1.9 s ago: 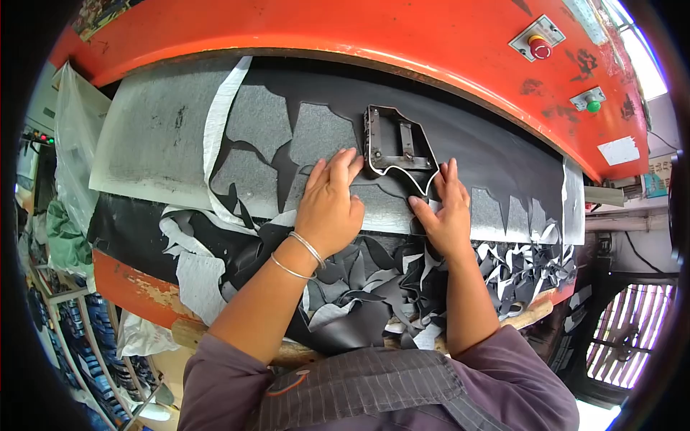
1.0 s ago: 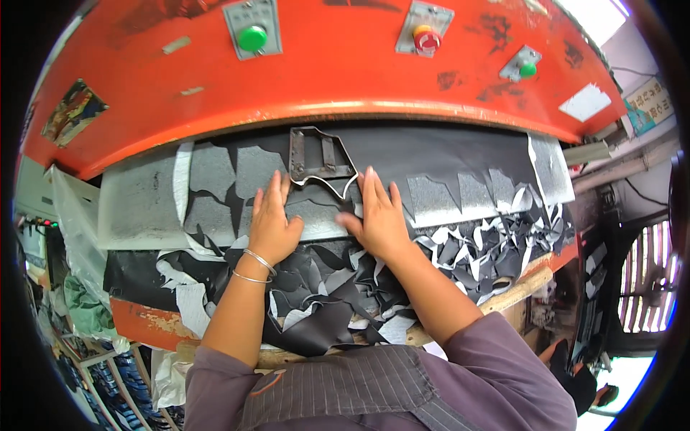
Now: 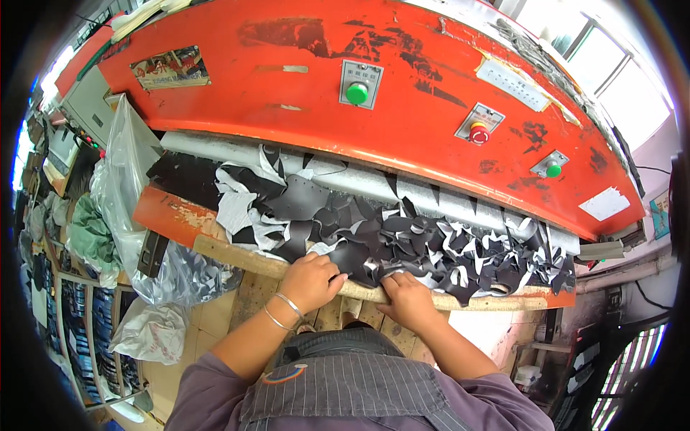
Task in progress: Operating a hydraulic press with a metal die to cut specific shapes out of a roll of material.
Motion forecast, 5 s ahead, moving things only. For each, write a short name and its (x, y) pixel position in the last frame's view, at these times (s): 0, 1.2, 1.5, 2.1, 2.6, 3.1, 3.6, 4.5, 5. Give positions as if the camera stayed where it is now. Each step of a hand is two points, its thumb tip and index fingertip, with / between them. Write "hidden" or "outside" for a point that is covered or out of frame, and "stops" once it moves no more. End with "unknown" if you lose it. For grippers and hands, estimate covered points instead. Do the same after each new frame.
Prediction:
metal cutting die: hidden (377, 170) (399, 149) (419, 141) (418, 143) (426, 147) (427, 146) (428, 145) (436, 186)
sliding press table with white cutting board: (361, 199) (392, 200) stops
cut leather piece with grey backing: hidden (353, 176) (358, 227) (368, 240) stops
left hand: (344, 278)/(332, 279) (367, 192)/(369, 167) (350, 219)/(342, 215) (391, 164)/(387, 130) (389, 165)/(388, 133) (380, 123)/(378, 114) (411, 218)/(398, 223) (422, 259)/(428, 257) (425, 212)/(414, 160)
right hand: (377, 308)/(386, 286) (371, 191)/(370, 181) (394, 175)/(401, 165) (418, 174)/(453, 152) (420, 175)/(448, 154) (491, 138)/(520, 133) (497, 192)/(502, 182) (424, 177)/(436, 149) (426, 213)/(417, 202)

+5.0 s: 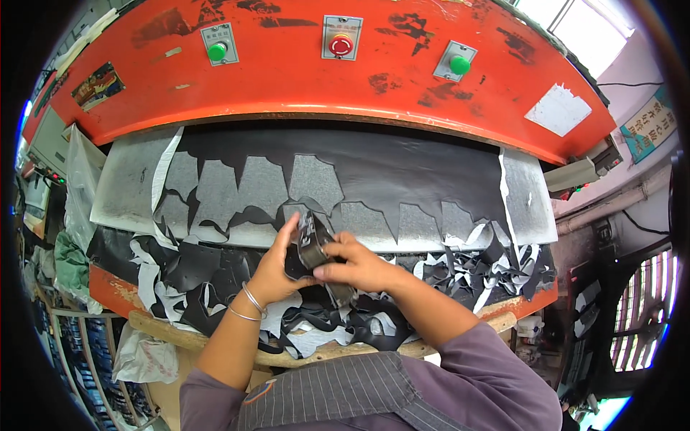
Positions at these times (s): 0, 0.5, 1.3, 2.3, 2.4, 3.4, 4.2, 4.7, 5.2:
metal cutting die: (320, 253) (376, 174) (369, 172) hidden hidden (373, 213) (412, 180) (418, 182) (418, 178)
sliding press table with white cutting board: (340, 237) (340, 237) (340, 237) (329, 254) (326, 252) (334, 245) stops
cut leather piece with grey backing: (294, 259) (316, 297) stops
cut leather piece with grey backing: hidden hidden hidden hidden hidden hidden (366, 236) (370, 240) (330, 289)
left hand: (321, 277)/(297, 213) (311, 259)/(290, 219) (342, 219)/(327, 179) (350, 364)/(351, 349) (347, 363)/(350, 349) (357, 262)/(338, 213) (369, 251)/(341, 224) (366, 264)/(346, 239) (318, 311)/(301, 285)
right hand: (320, 281)/(316, 260) (376, 199)/(381, 169) (380, 211)/(400, 173) (359, 365)/(361, 348) (360, 363)/(361, 348) (376, 250)/(378, 225) (419, 212)/(427, 178) (428, 218)/(433, 190) (428, 217)/(434, 189)

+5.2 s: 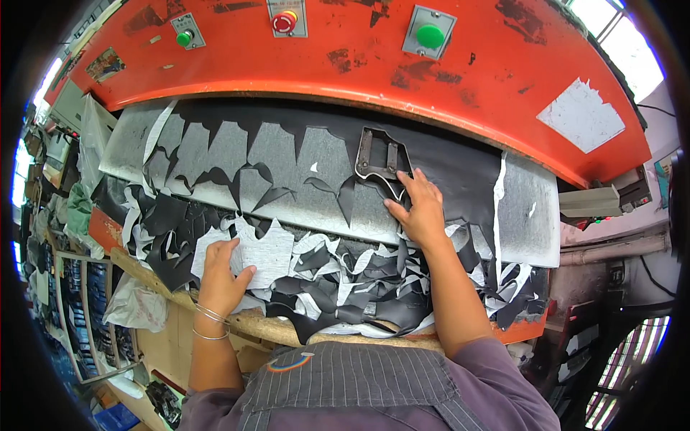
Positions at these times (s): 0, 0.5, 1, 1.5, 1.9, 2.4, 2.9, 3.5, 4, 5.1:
metal cutting die: (382, 159) (365, 192) (372, 178) (377, 168) (381, 162) (367, 239) (408, 187) (432, 169) (426, 168) hidden
sliding press table with white cutting board: (302, 218) (302, 218) (302, 218) (290, 207) (300, 212) (300, 212) (300, 212) (300, 212) (300, 212) (303, 228)
cut black leather piece: hidden hidden hidden hidden hidden (343, 233) (348, 276) (382, 277) stops
left hand: (245, 271)/(234, 241) (163, 124)/(168, 124) (256, 297)/(252, 291) (309, 347)/(304, 332) (323, 297)/(327, 279) (356, 245)/(359, 209) (343, 294)/(334, 284) (400, 210)/(392, 162) (383, 198)/(374, 155) (347, 343)/(342, 333)
right hand: (387, 205)/(400, 175) (393, 170)/(435, 127) (332, 334)/(347, 313) (341, 349)/(344, 332) (369, 199)/(385, 159) (368, 264)/(365, 243) (404, 221)/(410, 194) (433, 209)/(459, 176) (430, 216)/(460, 184) (377, 351)/(384, 332)

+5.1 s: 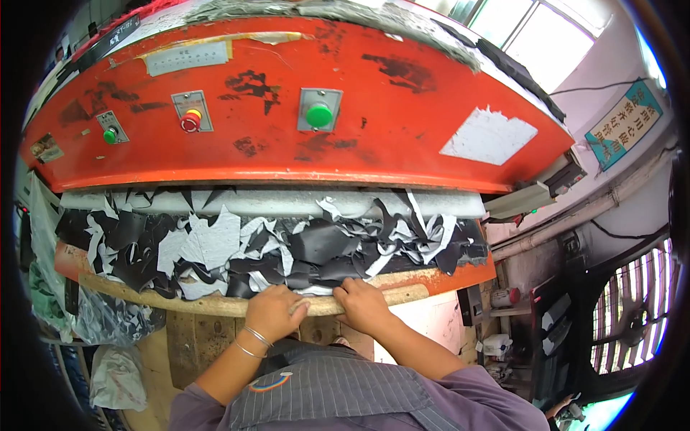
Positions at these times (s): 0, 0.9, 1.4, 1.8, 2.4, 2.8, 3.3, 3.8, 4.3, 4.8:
metal cutting die: hidden (346, 142) (384, 164) (385, 153) (392, 152) (377, 159) (382, 171) (382, 158) (393, 148) (391, 153)
sliding press table with white cutting board: (248, 215) (268, 204) stops
left hand: (305, 308)/(298, 300) (323, 191)/(309, 170) (358, 248)/(350, 245) (357, 194)/(346, 165) (363, 191)/(356, 162) (359, 186)/(355, 175) (363, 193)/(357, 178) (361, 186)/(358, 168) (345, 178)/(344, 160) (357, 184)/(356, 166)
right hand: (339, 320)/(339, 296) (340, 175)/(343, 155) (375, 194)/(374, 176) (381, 186)/(391, 155) (392, 195)/(409, 168) (375, 162)/(367, 160) (400, 172)/(404, 177) (388, 195)/(412, 162) (382, 188)/(405, 150) (395, 193)/(394, 159)

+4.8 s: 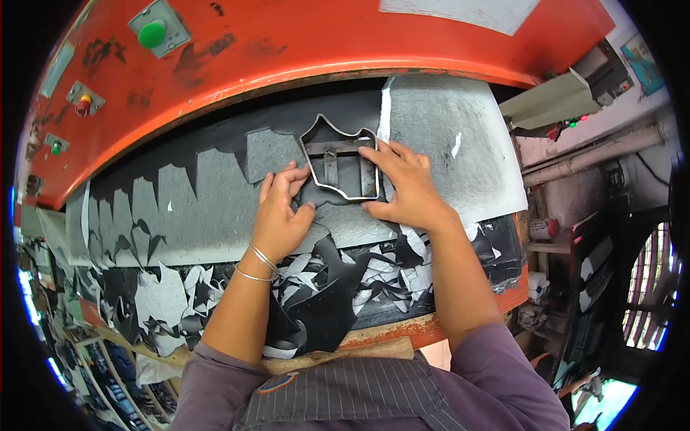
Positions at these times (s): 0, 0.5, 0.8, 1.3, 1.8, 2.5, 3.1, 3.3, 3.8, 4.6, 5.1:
metal cutting die: (341, 159) (343, 167) (340, 162) (314, 179) hidden hidden (338, 141) (363, 146) (379, 344) (336, 342) hidden
sliding press table with white cutting board: (210, 250) (210, 250) (210, 250) (210, 250) (210, 250) (229, 212) (239, 202) stops
cut black leather piece: (327, 310) (327, 310) (327, 310) (327, 310) (327, 310) (327, 310) (294, 324) (293, 332) (367, 366) (167, 338) (152, 276)
left hand: (307, 205)/(301, 175) (310, 205)/(306, 179) (310, 203)/(305, 176) (112, 195)/(102, 182) (88, 259)/(81, 243) (328, 342)/(324, 327) (268, 333)/(262, 334) (268, 343)/(262, 333) (354, 376)/(352, 370) (152, 351)/(139, 332) (136, 277)/(131, 273)
right hand: (371, 208)/(365, 150) (384, 214)/(396, 141) (382, 210)/(395, 137) (284, 240)/(304, 171) (199, 291)/(217, 268) (345, 364)/(344, 349) (330, 181)/(347, 136) (365, 190)/(371, 147) (399, 367)/(365, 309) (335, 361)/(328, 330) (199, 312)/(169, 304)

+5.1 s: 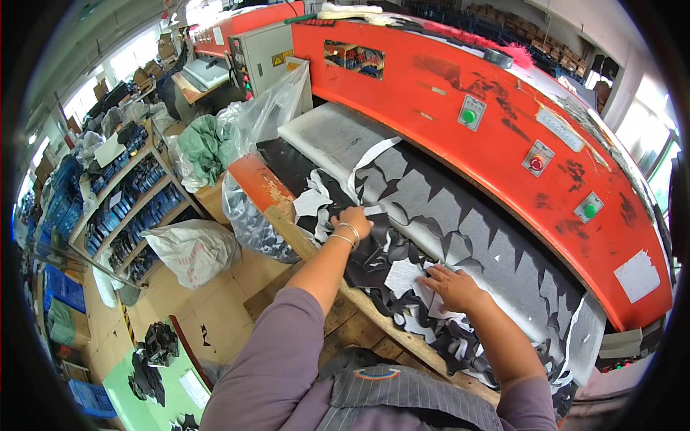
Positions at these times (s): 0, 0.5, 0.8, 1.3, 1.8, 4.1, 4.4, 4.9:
cut black leather piece: (369, 235) (307, 194) (312, 204) (296, 155) (411, 293) hidden hidden hidden
left hand: (370, 223)/(360, 213) (302, 185)/(295, 178) (305, 195)/(290, 182) (284, 150)/(277, 132) (406, 294)/(407, 276) outside (214, 356)/(209, 346) (391, 268)/(379, 256)
right hand: (444, 305)/(423, 279) (446, 309)/(448, 298) (407, 272)/(414, 253) (394, 275)/(407, 247) (438, 279)/(434, 265) (445, 323)/(455, 302) (446, 345)/(450, 316) (512, 249)/(525, 252)

